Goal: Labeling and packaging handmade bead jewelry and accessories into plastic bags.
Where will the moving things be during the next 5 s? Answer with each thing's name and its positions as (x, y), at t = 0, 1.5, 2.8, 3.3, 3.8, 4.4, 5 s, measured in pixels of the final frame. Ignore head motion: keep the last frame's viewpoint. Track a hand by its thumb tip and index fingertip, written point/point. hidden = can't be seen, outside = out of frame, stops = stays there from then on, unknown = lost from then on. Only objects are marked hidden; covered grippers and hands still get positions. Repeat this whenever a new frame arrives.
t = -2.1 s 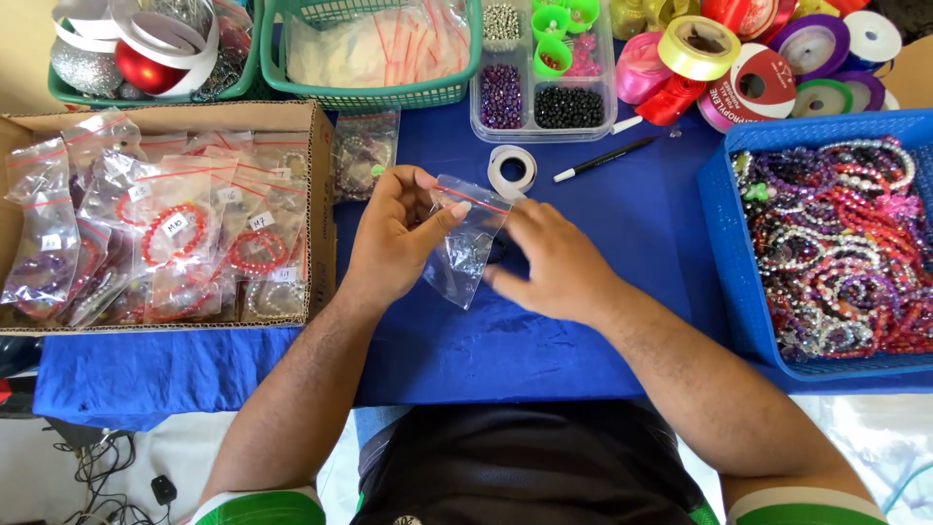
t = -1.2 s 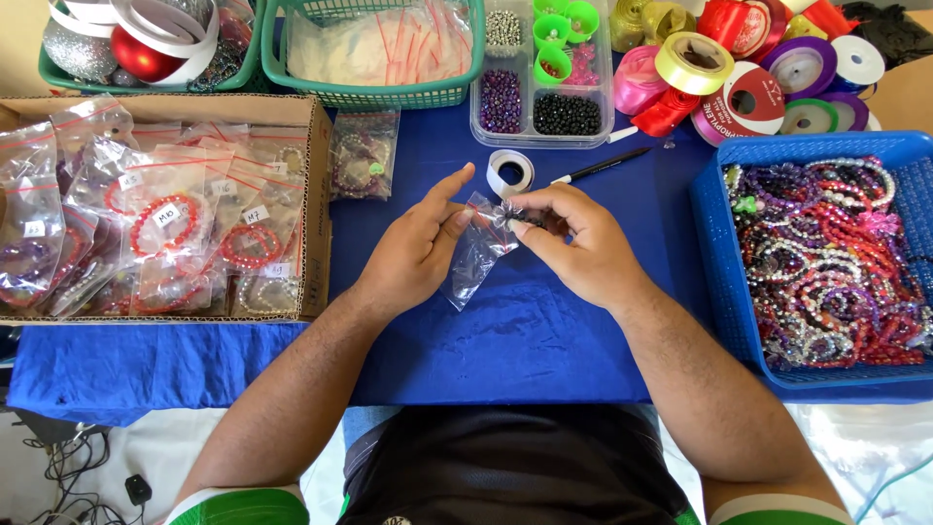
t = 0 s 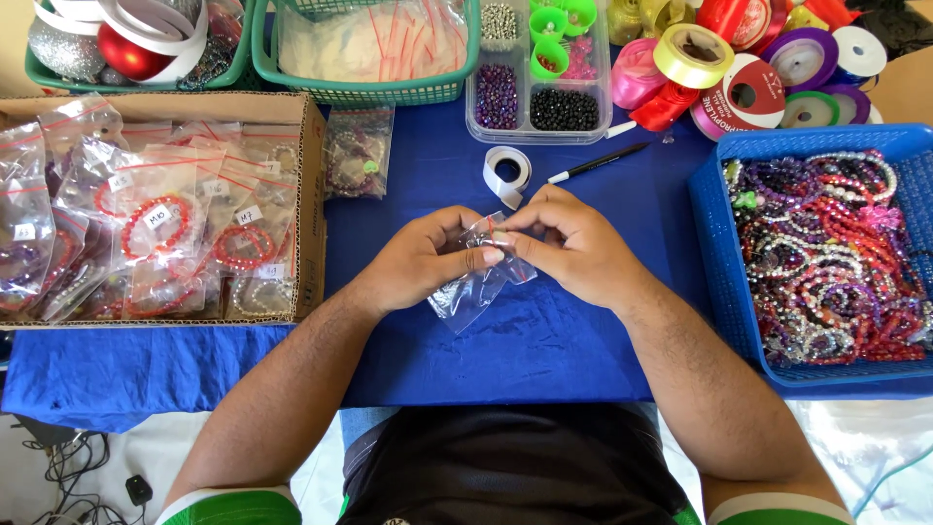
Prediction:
small clear zip bag with red stripe: (475, 280) (484, 245) (491, 232) (496, 255) (498, 267) (502, 254) (493, 249)
dark bead bracelet: (496, 245) (475, 236) (492, 250) (491, 272) (503, 284) (506, 270) (496, 271)
left hand: (489, 253)/(496, 238) (487, 247)/(492, 214) (461, 204)/(470, 212) (470, 217)/(474, 228) (482, 225)/(487, 234) (478, 218)/(492, 227) (469, 209)/(480, 216)
right hand: (507, 246)/(502, 237) (525, 211)/(524, 208) (524, 209)/(527, 217) (526, 214)/(528, 223) (508, 228)/(500, 228) (506, 223)/(500, 223) (511, 213)/(503, 216)

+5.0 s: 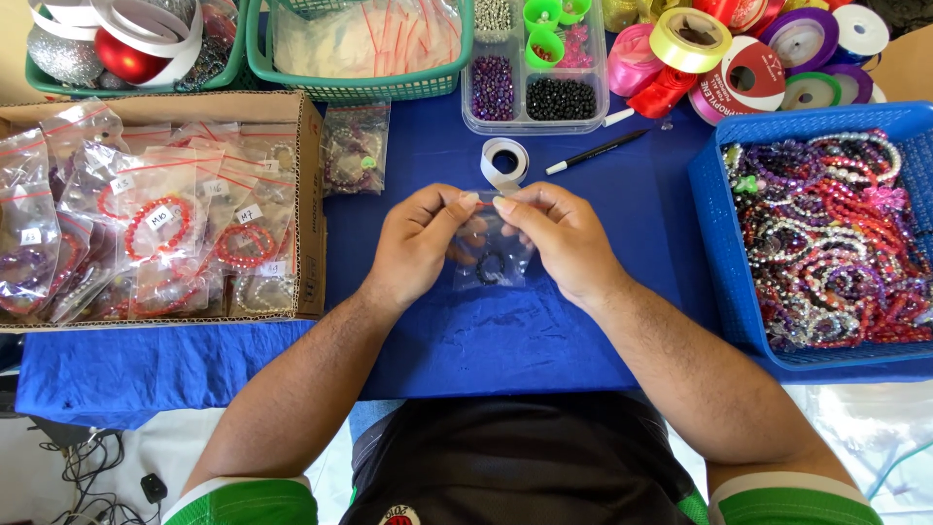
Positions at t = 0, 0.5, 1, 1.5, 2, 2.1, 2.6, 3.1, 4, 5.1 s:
small clear zip bag with red stripe: (490, 244) (486, 238) (486, 250) (490, 252) (482, 239) (484, 239) (495, 243) (488, 235) (486, 253) (354, 139)
dark bead bracelet: (493, 265) (486, 267) (483, 270) (489, 272) (479, 262) (480, 261) (498, 262) (484, 257) (483, 275) (346, 170)
left hand: (464, 204)/(475, 210) (455, 196)/(463, 208) (471, 214)/(466, 218) (477, 221)/(482, 222) (471, 215)/(476, 217) (470, 217)/(475, 217) (478, 220)/(492, 222) (469, 204)/(474, 209) (478, 219)/(484, 221) (494, 291)/(471, 290)
right hand: (506, 207)/(499, 210) (526, 200)/(502, 208) (515, 213)/(511, 213) (509, 223)/(508, 226) (513, 214)/(511, 216) (512, 214)/(511, 217) (511, 216)/(507, 217) (512, 205)/(504, 211) (509, 219)/(504, 221) (366, 137)/(360, 132)

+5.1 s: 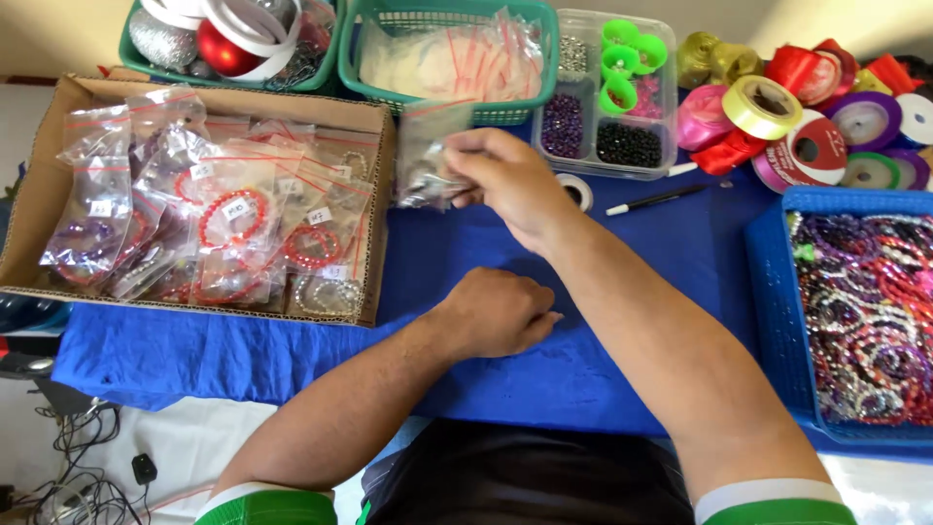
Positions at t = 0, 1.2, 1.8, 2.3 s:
small clear zip bag with red stripe: (433, 152) (411, 156) (416, 162) (416, 162)
dark bead bracelet: (429, 182) (407, 175) (412, 181) (412, 181)
left hand: (553, 321)/(528, 316) (544, 318)/(528, 308) (546, 319)/(541, 299) (558, 317)/(545, 301)
right hand: (455, 154)/(447, 148) (413, 181)/(415, 141) (413, 206)/(404, 167) (586, 197)/(590, 162)

